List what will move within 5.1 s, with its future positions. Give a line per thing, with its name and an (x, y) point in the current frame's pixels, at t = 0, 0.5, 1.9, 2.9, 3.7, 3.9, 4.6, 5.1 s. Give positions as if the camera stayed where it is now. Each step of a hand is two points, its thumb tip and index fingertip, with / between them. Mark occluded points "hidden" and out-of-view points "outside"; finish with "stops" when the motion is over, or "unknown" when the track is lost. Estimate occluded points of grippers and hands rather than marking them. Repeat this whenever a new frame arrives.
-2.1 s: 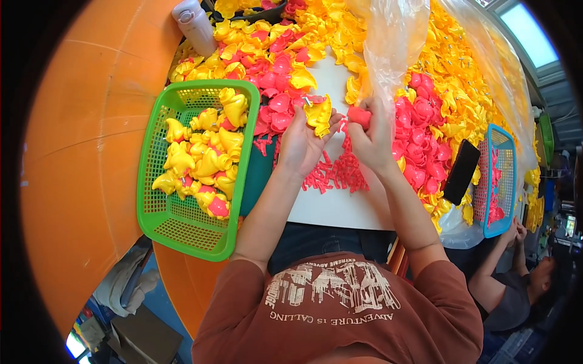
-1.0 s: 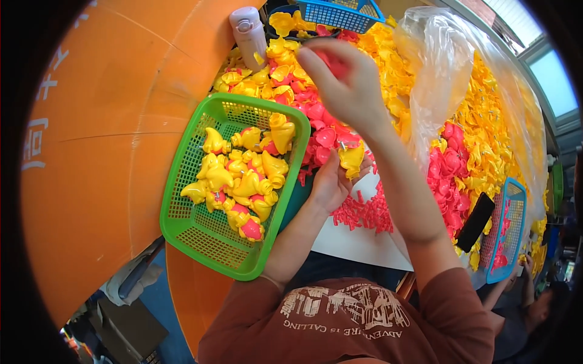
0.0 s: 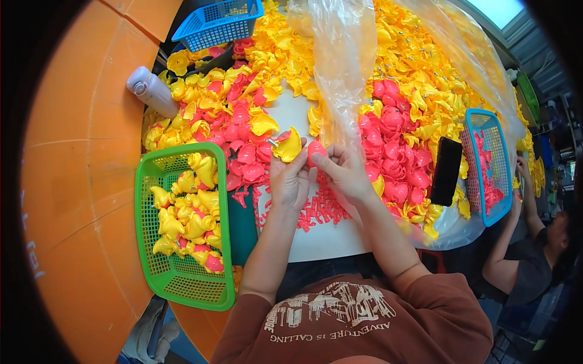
yellow toy shell with metal pin: (288, 146) (290, 144) (268, 141) (287, 154) (294, 150) (300, 157) (294, 153) (304, 178)
pink plastic shell: (316, 152) (285, 153) (257, 152) (280, 157) (284, 157) (287, 161) hidden hidden
yellow toy half shell: hidden hidden hidden (290, 154) (297, 148) (301, 157) (295, 153) (304, 178)
left hand: (302, 151)/(289, 134) (263, 148)/(284, 131) (241, 148)/(265, 129) (267, 146)/(286, 135) (293, 154)/(290, 135) (299, 164)/(296, 137) (305, 160)/(294, 133) (312, 186)/(303, 168)
right hand: (318, 153)/(315, 150) (297, 159)/(295, 152) (286, 123)/(278, 106) (292, 171)/(283, 139) (304, 159)/(299, 125) (311, 146)/(303, 133) (304, 124)/(298, 139) (317, 153)/(315, 157)

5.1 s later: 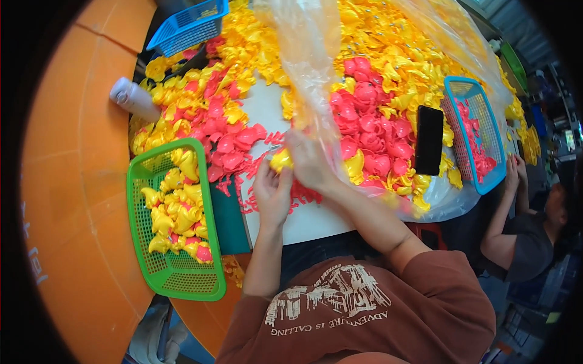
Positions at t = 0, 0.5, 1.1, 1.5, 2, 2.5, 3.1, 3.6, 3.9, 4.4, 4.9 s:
yellow toy shell with metal pin: (281, 161) (389, 69) hidden hidden hidden hidden hidden hidden hidden hidden hidden
yellow toy half shell: (281, 161) (389, 69) hidden hidden hidden hidden hidden hidden hidden hidden hidden
small metal pin: hidden hidden hidden hidden hidden (349, 102) (294, 143) hidden hidden hidden hidden
left hand: (290, 167)/(281, 151) (279, 137)/(279, 128) (272, 138)/(273, 134) (268, 138)/(272, 134) (271, 137)/(275, 134) (270, 138)/(274, 133) (284, 142)/(284, 138) (282, 146)/(280, 140) (284, 144)/(281, 135) (335, 173)/(331, 155) (325, 160)/(320, 150)
right hand: (291, 135)/(291, 140) (383, 69)/(386, 61) (373, 84)/(371, 85) (370, 89)/(360, 82) (347, 116)/(348, 116) (355, 105)/(357, 101) (304, 150)/(300, 142) (316, 123)/(303, 114) (320, 127)/(311, 118) (357, 102)/(346, 89) (351, 97)/(344, 82)

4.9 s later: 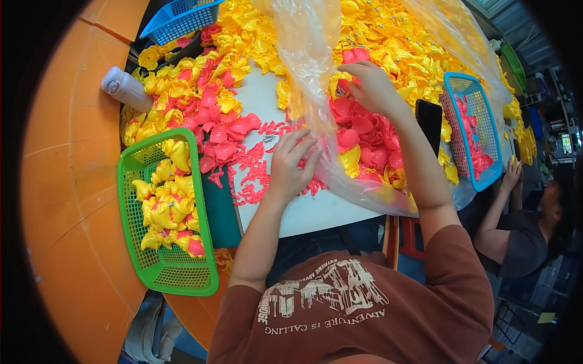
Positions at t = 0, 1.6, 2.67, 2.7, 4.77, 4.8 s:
yellow toy half shell: hidden (247, 124) (252, 128) (252, 128) (265, 135) (265, 135)
left hand: (319, 152)/(314, 142) (238, 131)/(233, 123) (255, 132)/(251, 120) (254, 132)/(251, 120) (265, 133)/(261, 124) (264, 133)/(260, 125)
right hand: (347, 88)/(339, 74) (307, 114)/(300, 100) (352, 103)/(347, 87) (357, 99)/(353, 83) (360, 82)/(359, 77) (361, 82)/(360, 79)

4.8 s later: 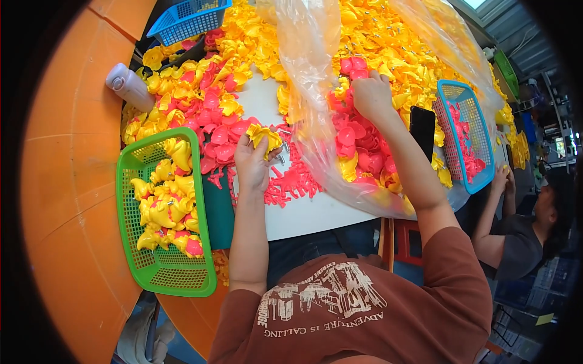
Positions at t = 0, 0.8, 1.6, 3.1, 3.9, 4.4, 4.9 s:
yellow toy half shell: (264, 137) (245, 137) (240, 134) (261, 157) (266, 166) (265, 186) (244, 169)
small metal pin: hidden hidden hidden (274, 142) (274, 147) (253, 172) (227, 163)
left hand: (264, 136)/(260, 127) (245, 133)/(241, 127) (241, 131)/(238, 126) (263, 147)/(250, 143) (265, 160)/(257, 155) (259, 184)/(259, 178) (242, 161)/(236, 155)
right hand: (358, 88)/(357, 85) (348, 83)/(346, 76) (313, 133)/(313, 130) (281, 141)/(278, 137) (281, 144)/(277, 141) (250, 154)/(248, 148) (266, 159)/(261, 155)

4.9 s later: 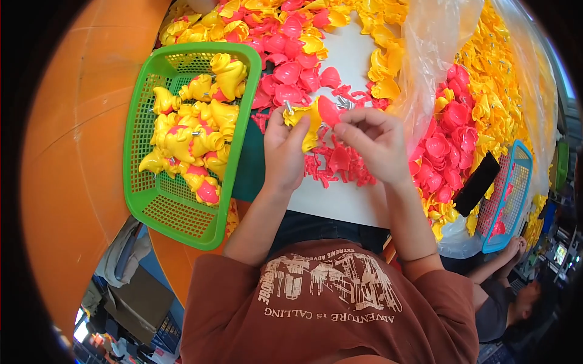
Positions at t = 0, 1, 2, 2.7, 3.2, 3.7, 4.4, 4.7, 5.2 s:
yellow toy half shell: (306, 123) (343, 125) (315, 131) (326, 136) (334, 150) (314, 145) (311, 123) (304, 125) (297, 136)
small metal pin: (289, 107) (327, 110) (295, 117) (310, 114) (326, 123) (306, 121) (294, 108) (287, 109) (281, 121)
pink plastic shell: (328, 111) (335, 134) (298, 137) (309, 138) (321, 149) (303, 144) (296, 128) (290, 130) (282, 140)
left hand: (308, 114)/(302, 102) (305, 117)/(342, 108) (276, 122)/(315, 113) (288, 117)/(325, 117) (302, 124)/(338, 124) (286, 123)/(318, 121) (278, 115)/(305, 104) (271, 117)/(300, 106) (262, 127)/(292, 117)
right hand: (341, 128)/(337, 120) (347, 147)/(346, 142) (361, 110)/(359, 95) (361, 114)/(352, 102) (350, 139)/(348, 131) (328, 131)/(326, 124) (339, 61)/(339, 55) (338, 38)/(338, 33) (322, 22)/(325, 17)

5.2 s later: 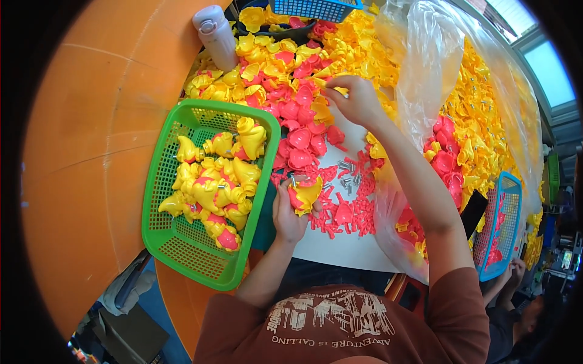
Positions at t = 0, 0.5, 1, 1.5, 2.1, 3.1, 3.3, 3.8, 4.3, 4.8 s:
yellow toy half shell: (307, 194) (306, 194) (313, 202) (305, 198) (307, 185) (341, 190) (350, 196) (360, 206) (362, 211) (360, 212)
small metal pin: (293, 181) (293, 180) (300, 192) (292, 185) (295, 170) (326, 177) (335, 181) (347, 188) (351, 192) (352, 192)
pink plastic shell: (294, 197) (294, 197) (299, 204) (291, 200) (294, 188) (333, 198) (341, 204) (351, 210) (354, 216) (353, 218)
yellow toy half shell: hidden hidden hidden hidden hidden (346, 187) (353, 192) (363, 204) (364, 208) (362, 209)
bunch of yellow plastic shells: (357, 45) (357, 45) (373, 42) (362, 79) (359, 99) (375, 114) stops
left hand: (277, 185)/(302, 178) (275, 185)/(301, 177) (278, 193)/(310, 190) (274, 187)/(300, 181) (279, 174)/(303, 169) (315, 187)/(335, 167) (321, 189)/(342, 169) (332, 194)/(347, 170) (338, 202)/(354, 177) (340, 202)/(352, 177)
right hand: (328, 91)/(330, 85) (358, 23)/(369, 18) (356, 9)/(359, 6) (363, 46)/(367, 51) (377, 94)/(374, 86) (351, 209)/(365, 194) (353, 212)/(367, 183) (358, 229)/(370, 202) (356, 235)/(367, 206) (355, 237)/(367, 209)

